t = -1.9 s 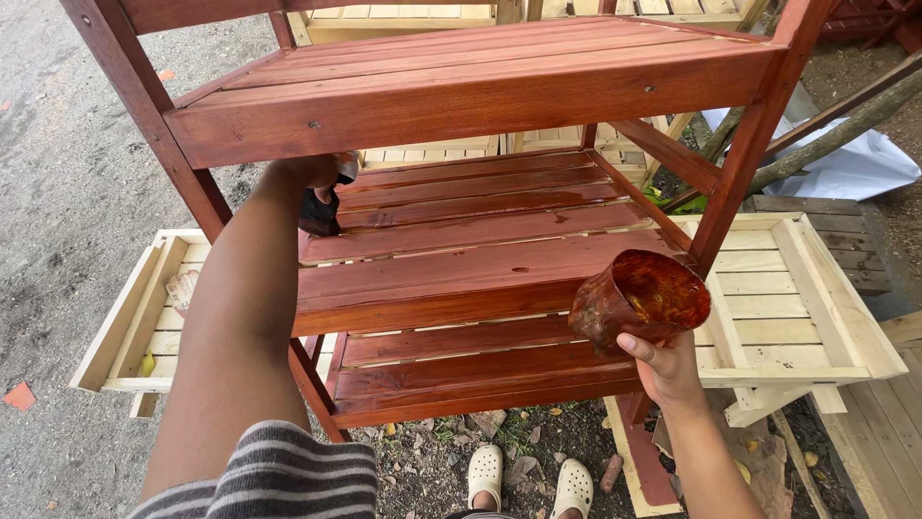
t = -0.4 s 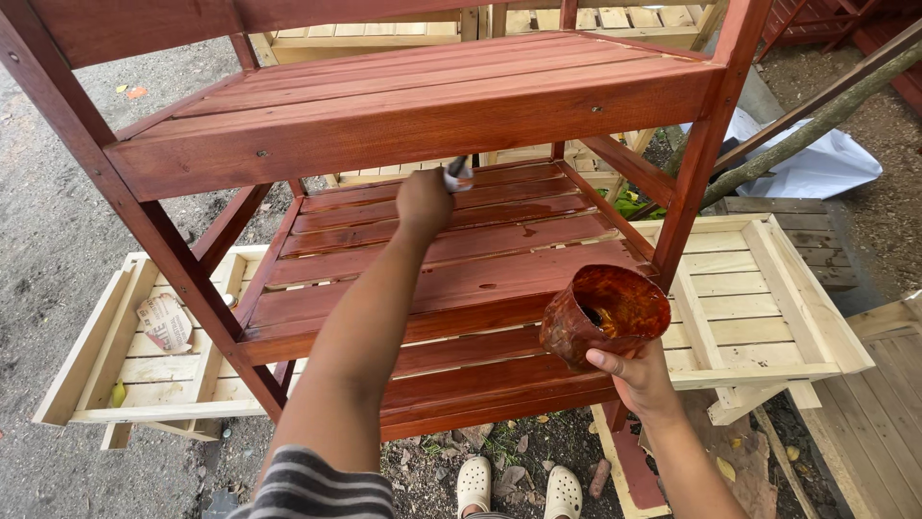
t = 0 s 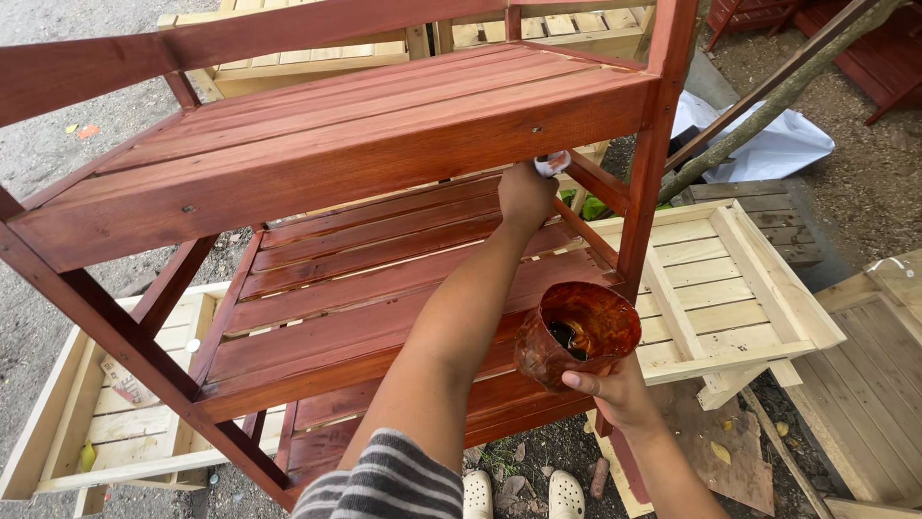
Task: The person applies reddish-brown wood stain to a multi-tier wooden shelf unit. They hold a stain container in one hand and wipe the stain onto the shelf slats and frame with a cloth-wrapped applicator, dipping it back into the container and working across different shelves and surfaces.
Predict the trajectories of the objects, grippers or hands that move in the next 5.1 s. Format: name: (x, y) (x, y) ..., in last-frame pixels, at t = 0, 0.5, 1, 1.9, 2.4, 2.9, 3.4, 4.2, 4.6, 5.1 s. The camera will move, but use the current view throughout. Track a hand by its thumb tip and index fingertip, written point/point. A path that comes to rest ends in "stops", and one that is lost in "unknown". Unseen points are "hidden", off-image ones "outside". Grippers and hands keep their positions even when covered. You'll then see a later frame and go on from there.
stained plastic cup of wood stain: (578, 334) (570, 338) (574, 341) (567, 348) (562, 341) (566, 338) (574, 319) (591, 340) (571, 340) (527, 362)
cloth-wrapped brush applicator: (549, 167) (438, 213) (480, 210) (494, 208) (432, 217) (509, 197) (298, 247) (530, 198) (361, 227) (290, 211)
left hand: (543, 182)/(536, 175) (436, 195)/(424, 195) (465, 176)/(457, 182) (477, 175)/(469, 181) (424, 195)/(412, 195) (505, 186)/(492, 194) (295, 227)/(281, 228) (523, 158)/(519, 158) (343, 202)/(336, 202) (273, 214)/(270, 213)
right hand: (568, 377)/(573, 314) (562, 381)/(563, 320) (567, 383)/(569, 321) (560, 392)/(563, 326) (559, 385)/(558, 320) (561, 384)/(558, 319) (563, 359)/(571, 303) (580, 383)/(586, 324) (561, 386)/(567, 329) (518, 410)/(517, 352)

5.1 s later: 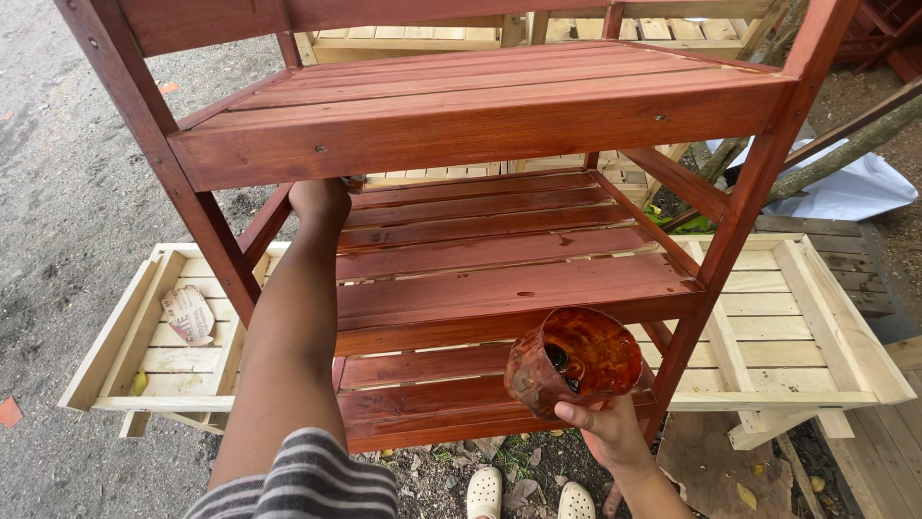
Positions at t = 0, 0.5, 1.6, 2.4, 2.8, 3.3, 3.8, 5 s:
stained plastic cup of wood stain: (575, 362) (550, 370) (502, 387) (486, 384) (487, 384) (488, 385) (487, 383) (620, 337)
cloth-wrapped brush applicator: (353, 183) (372, 190) hidden (328, 212) (341, 212) (336, 210) (394, 190) hidden
left hand: (337, 184)/(334, 183) (371, 162)/(364, 146) (336, 174)/(335, 166) (339, 142)/(336, 121) (347, 171)/(345, 153) (333, 183)/(333, 161) (387, 195)/(387, 184) (411, 154)/(405, 149)
right hand: (561, 407)/(564, 351) (537, 417)/(539, 360) (500, 437)/(496, 361) (481, 435)/(480, 359) (485, 438)/(481, 362) (489, 434)/(485, 359) (488, 435)/(483, 360) (609, 381)/(611, 327)

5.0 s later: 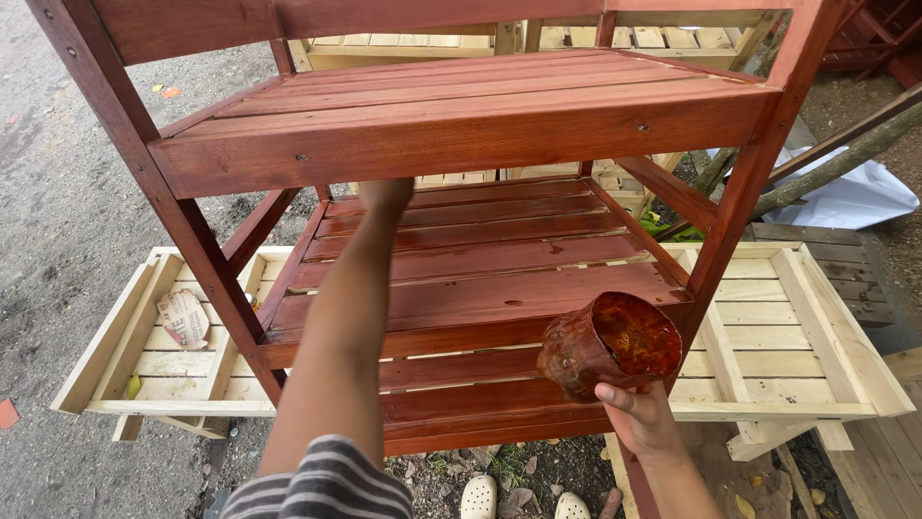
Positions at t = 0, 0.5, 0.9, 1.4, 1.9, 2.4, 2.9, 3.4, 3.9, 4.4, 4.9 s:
stained plastic cup of wood stain: (612, 346) (601, 361) (600, 367) (593, 372) (621, 379) (629, 358) (589, 361) (517, 355) (563, 344) (558, 349) (596, 354)
cloth-wrapped brush applicator: hidden (499, 201) (587, 190) (580, 191) (583, 199) (509, 207) (332, 208) (458, 274) (559, 380) (579, 397) (493, 266)
left hand: (407, 160)/(402, 154) (529, 187)/(516, 184) (598, 151)/(583, 140) (581, 146)/(570, 148) (585, 147)/(567, 141) (499, 166)/(489, 169) (322, 175)/(316, 171) (449, 268)/(436, 249) (535, 397)/(551, 377) (571, 417)/(577, 387) (480, 255)/(476, 252)
right hand: (601, 390)/(605, 335) (588, 401)/(596, 343) (586, 413)/(598, 350) (583, 413)/(591, 349) (613, 418)/(617, 369) (618, 395)/(625, 340) (581, 403)/(582, 348) (511, 403)/(520, 329) (528, 417)/(541, 325) (538, 412)/(564, 332) (576, 397)/(588, 341)

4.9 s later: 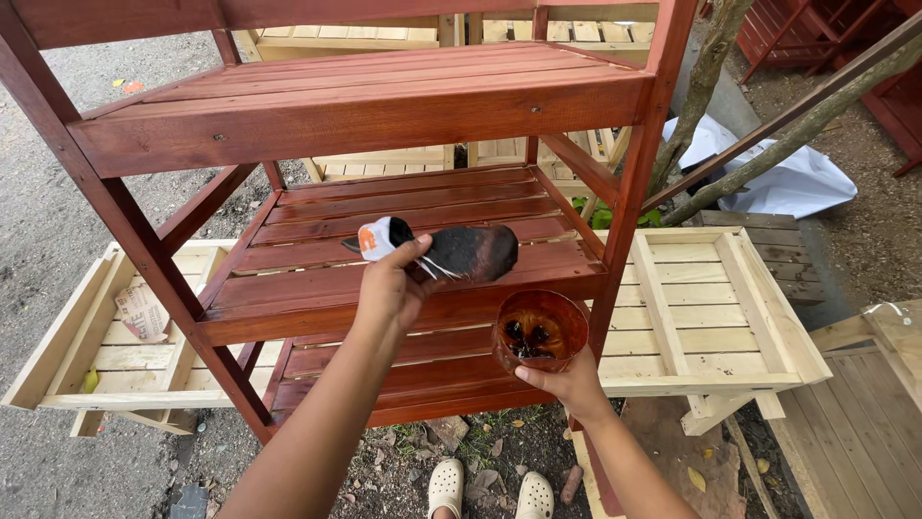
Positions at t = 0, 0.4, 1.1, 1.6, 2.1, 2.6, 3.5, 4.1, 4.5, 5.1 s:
stained plastic cup of wood stain: (540, 332) (527, 330) (521, 325) (554, 319) (448, 343) (484, 335) (508, 328) (505, 330) (554, 328) (583, 325)
cloth-wrapped brush applicator: (439, 249) (399, 220) (464, 188) (438, 198) (274, 186) (254, 215) (446, 212) (306, 234) (505, 200) (388, 218)
left hand: (426, 239)/(423, 237) (395, 208)/(382, 210) (448, 200)/(446, 187) (437, 191)/(423, 186) (271, 201)/(272, 194) (262, 230)/(245, 200) (445, 226)/(445, 200) (308, 243)/(309, 225) (511, 202)/(507, 188) (400, 214)/(391, 206)
right hand: (520, 372)/(533, 321) (511, 371)/(519, 321) (508, 364)/(512, 315) (539, 359)/(543, 314) (447, 390)/(445, 329) (473, 380)/(473, 327) (496, 369)/(500, 321) (493, 371)/(498, 323) (537, 367)/(546, 319) (564, 363)/(580, 314)

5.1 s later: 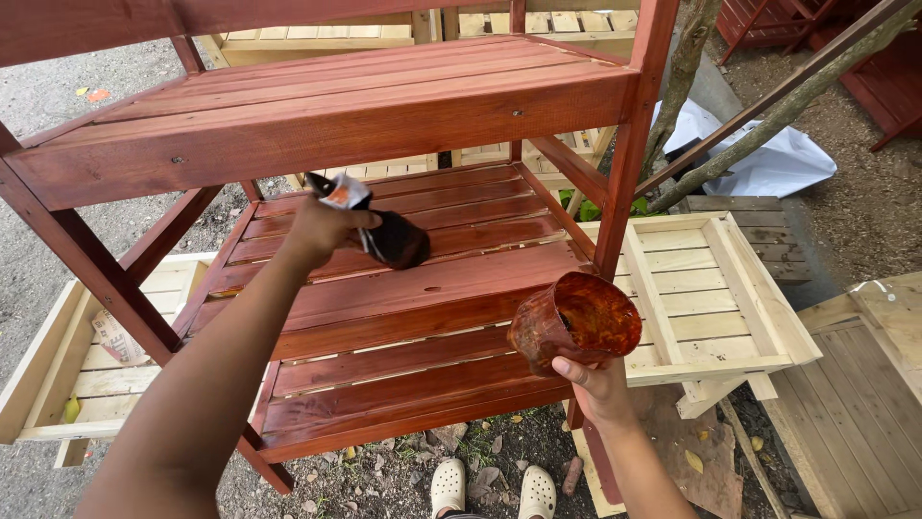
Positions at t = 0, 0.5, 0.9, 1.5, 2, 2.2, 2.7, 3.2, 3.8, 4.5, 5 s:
stained plastic cup of wood stain: (576, 323) (574, 327) (574, 323) (578, 323) (563, 325) (552, 330) (514, 324) (498, 320) (503, 318) (506, 344) (529, 339)
cloth-wrapped brush applicator: (372, 223) (538, 197) (440, 210) (518, 192) (496, 190) (500, 193) (284, 231) (264, 238) (289, 210) (464, 186) (496, 193)
left hand: (383, 219)/(374, 211) (544, 197)/(535, 176) (446, 207)/(439, 187) (519, 186)/(504, 185) (494, 179)/(481, 178) (494, 181)/(482, 181) (277, 206)/(263, 208) (261, 239)/(256, 241) (281, 213)/(277, 203) (457, 198)/(453, 194) (500, 188)/(484, 185)
right hand: (559, 363)/(573, 312) (558, 367)/(571, 315) (555, 364)/(567, 312) (560, 363)/(566, 309) (549, 369)/(552, 312) (537, 372)/(541, 320) (499, 362)/(510, 312) (486, 358)/(491, 324) (492, 359)/(495, 313) (503, 387)/(500, 328) (524, 384)/(520, 323)

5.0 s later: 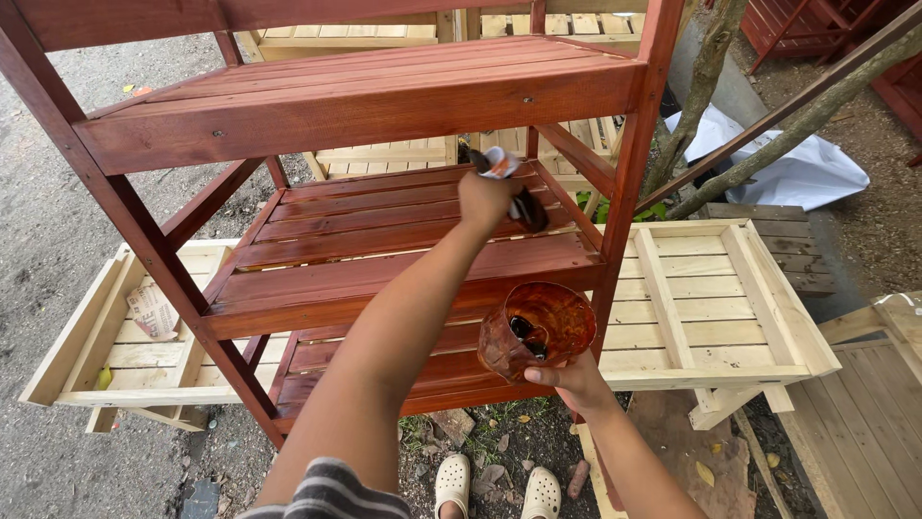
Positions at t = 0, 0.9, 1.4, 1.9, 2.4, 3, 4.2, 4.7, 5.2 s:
stained plastic cup of wood stain: (537, 332) (572, 336) (558, 357) (519, 337) (499, 325) (495, 309) (498, 306) (500, 308) (499, 314)
cloth-wrapped brush applicator: (511, 190) (391, 222) (583, 335) (466, 299) (397, 313) (262, 232) (301, 221) (408, 200) (339, 212)
left hand: (515, 185)/(500, 182) (389, 211)/(381, 207) (567, 347)/(576, 334) (474, 307)/(460, 290) (368, 306)/(370, 302) (261, 229)/(245, 217) (288, 236)/(286, 231) (394, 217)/(390, 207) (324, 229)/(323, 216)
right hand: (531, 374)/(529, 316) (559, 379)/(559, 325) (538, 381)/(537, 336) (507, 377)/(513, 301) (485, 368)/(501, 306) (484, 351)/(483, 305) stops

